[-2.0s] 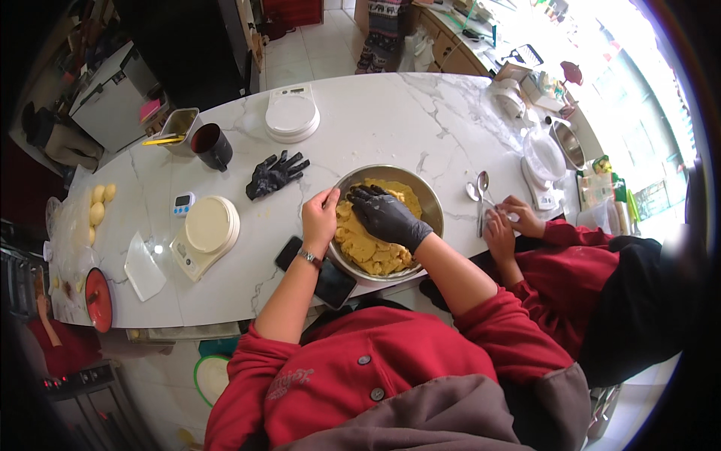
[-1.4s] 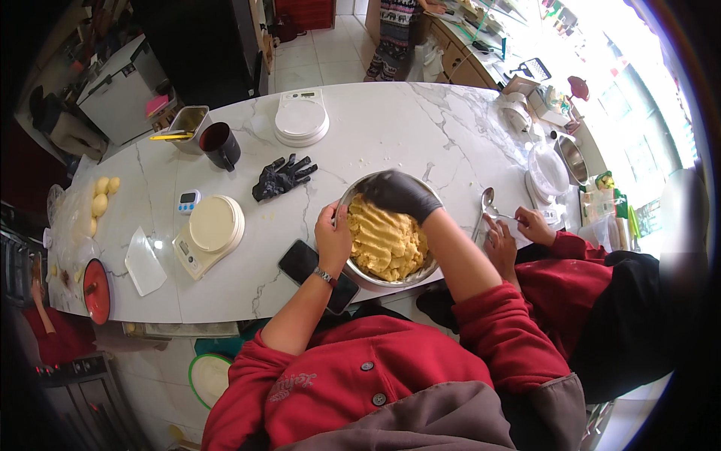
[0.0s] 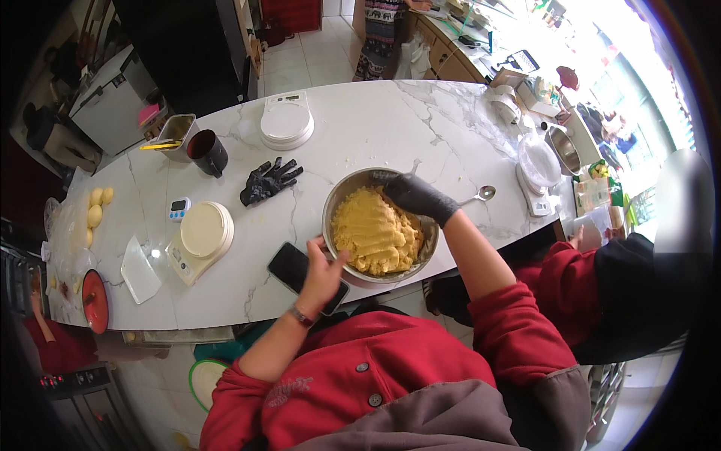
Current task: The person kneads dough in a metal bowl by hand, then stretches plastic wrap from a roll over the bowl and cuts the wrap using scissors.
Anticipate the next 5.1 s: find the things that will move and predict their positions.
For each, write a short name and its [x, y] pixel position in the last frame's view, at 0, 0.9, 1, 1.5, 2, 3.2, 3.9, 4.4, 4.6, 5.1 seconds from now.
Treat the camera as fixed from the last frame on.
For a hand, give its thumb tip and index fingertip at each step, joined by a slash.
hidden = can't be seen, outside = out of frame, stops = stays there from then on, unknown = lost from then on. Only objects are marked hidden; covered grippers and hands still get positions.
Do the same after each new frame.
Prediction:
left hand: [340, 248]/[327, 238] [327, 223]/[324, 215] [335, 233]/[329, 226] [328, 217]/[326, 200] [337, 216]/[337, 206] [336, 222]/[332, 212] [353, 256]/[346, 227] [359, 258]/[343, 228] stops
right hand: [384, 193]/[373, 181] [369, 211]/[378, 192] [372, 206]/[376, 188] [391, 205]/[388, 203] [405, 200]/[403, 208] [366, 199]/[368, 198] [409, 214]/[418, 197] [432, 220]/[439, 218] [422, 233]/[427, 240] [391, 183]/[404, 150]

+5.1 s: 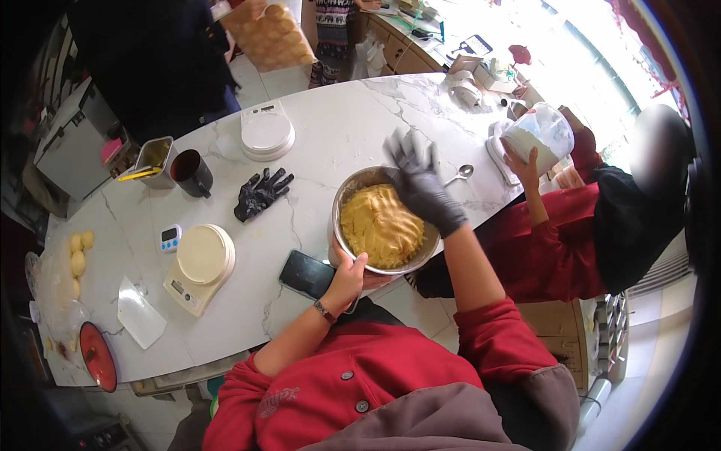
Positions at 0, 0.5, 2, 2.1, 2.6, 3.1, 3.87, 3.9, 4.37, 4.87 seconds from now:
metal mixing bowl: [385, 221] [387, 221] [391, 222] [384, 223] [381, 222] [377, 222] [285, 243] [284, 243] [307, 216] [306, 211]
yellow dough: [381, 227] [383, 225] [385, 228] [383, 228] [379, 224] [376, 227] [289, 246] [288, 246] [306, 221] [305, 216]
black smartphone: [317, 280] [317, 280] [317, 280] [317, 280] [319, 279] [279, 289] [288, 304] stops
left hand: [366, 254]/[346, 228] [366, 258]/[348, 232] [368, 256]/[352, 232] [362, 251]/[344, 232] [358, 292]/[345, 265] [310, 308]/[297, 283] [237, 255]/[214, 239] [236, 257]/[212, 240] [277, 202]/[243, 204] [315, 160]/[290, 160]
right hand: [386, 175]/[393, 143] [497, 146]/[516, 124] [361, 204]/[358, 191] [384, 186]/[383, 170] [440, 207]/[440, 204] [425, 211]/[423, 216] [397, 148]/[403, 157] [410, 129]/[415, 139] [496, 97]/[494, 101] [505, 99]/[506, 102]

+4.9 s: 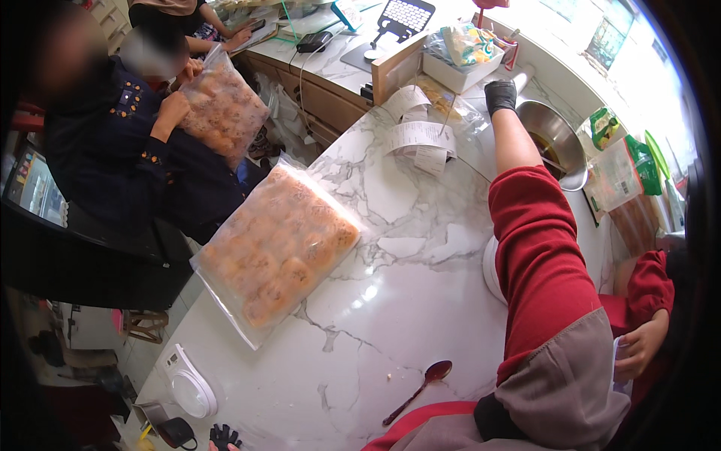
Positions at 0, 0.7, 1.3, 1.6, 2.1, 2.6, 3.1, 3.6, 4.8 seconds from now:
roll of plastic wrap: [507, 94] [545, 57] hidden hidden hidden hidden hidden hidden hidden
left hand: [233, 448]/[216, 450] outside outside unknown
right hand: [492, 87]/[496, 91] outside unknown

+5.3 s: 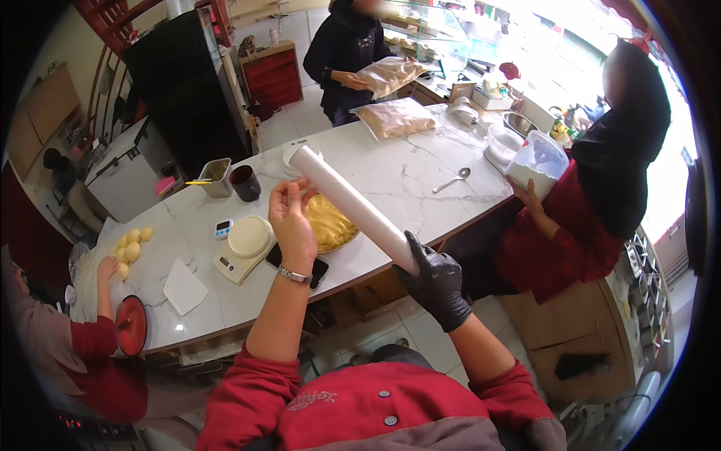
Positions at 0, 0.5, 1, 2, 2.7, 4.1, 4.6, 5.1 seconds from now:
roll of plastic wrap: [357, 211] [353, 268] [416, 313] [454, 334] [363, 318] [331, 310] [314, 314] [333, 297]
left hand: [293, 183]/[295, 182] [325, 226]/[324, 220] [426, 271]/[426, 264] [457, 294]/[452, 295] [365, 288]/[363, 288] [330, 289]/[323, 292] [322, 283]/[322, 287] [337, 275]/[345, 251]
right hand: [404, 266]/[411, 237] [385, 292]/[396, 249] [440, 279]/[438, 266] [476, 273]/[476, 264] [393, 253]/[395, 251] [362, 237]/[362, 237] [356, 241]/[356, 242] [371, 221]/[371, 219]

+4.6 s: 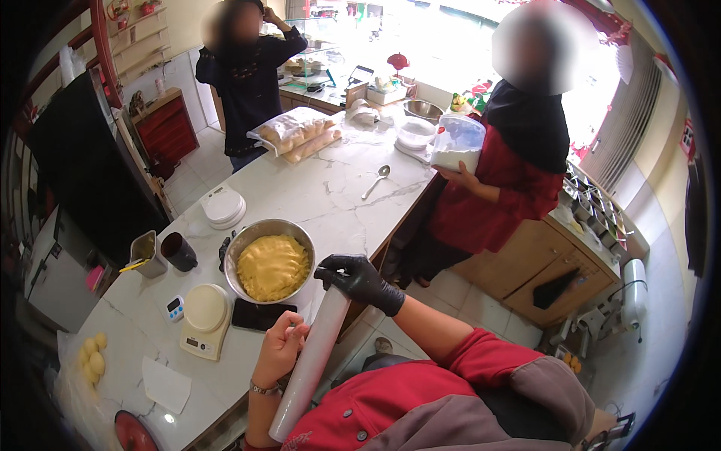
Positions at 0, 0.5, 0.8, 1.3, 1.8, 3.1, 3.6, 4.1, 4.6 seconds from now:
roll of plastic wrap: [311, 359] [324, 335] [327, 326] [319, 320] [321, 338] [316, 305] [346, 336] [419, 308] [461, 271]
left hand: [304, 327]/[304, 330] [321, 314]/[315, 287] [334, 313]/[327, 310] [313, 310]/[311, 306] [311, 326]/[310, 326] [318, 290]/[308, 296] [341, 315]/[337, 313] [409, 309]/[403, 307] [425, 287]/[444, 292]
right hand: [318, 274]/[317, 274] [330, 250]/[328, 248] [322, 250]/[320, 245] [320, 245]/[319, 241] [324, 247]/[324, 246] [333, 214]/[335, 217] [365, 238]/[362, 239] [431, 216]/[428, 214] [492, 194]/[492, 190]

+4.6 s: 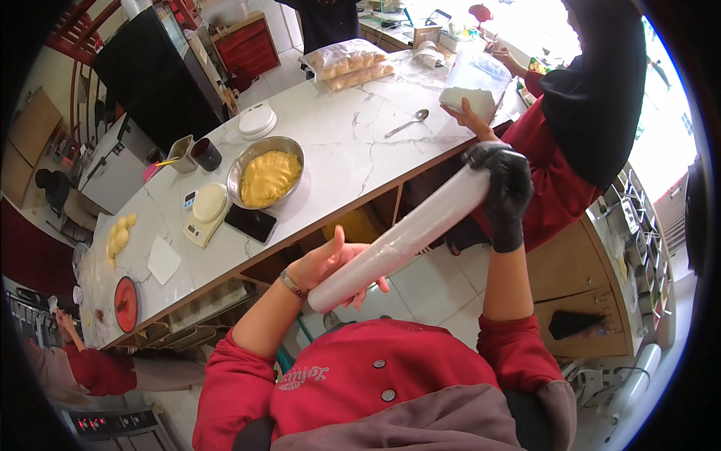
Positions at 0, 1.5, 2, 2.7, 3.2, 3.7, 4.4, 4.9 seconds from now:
roll of plastic wrap: [403, 237] [267, 221] [287, 232] [301, 221] [321, 203] [310, 216] [360, 264] [374, 294]
left hand: [346, 235]/[393, 255] [300, 225]/[285, 222] [295, 244]/[308, 233] [297, 236]/[322, 231] [335, 227]/[325, 207] [304, 215]/[325, 214] [302, 236]/[317, 215] [336, 260]/[336, 241]
right hand: [484, 159]/[483, 153] [368, 274]/[365, 264] [383, 239]/[377, 241] [355, 239]/[352, 243] [348, 225]/[349, 216] [366, 215]/[363, 200] [357, 237]/[357, 227] [369, 247]/[376, 241]

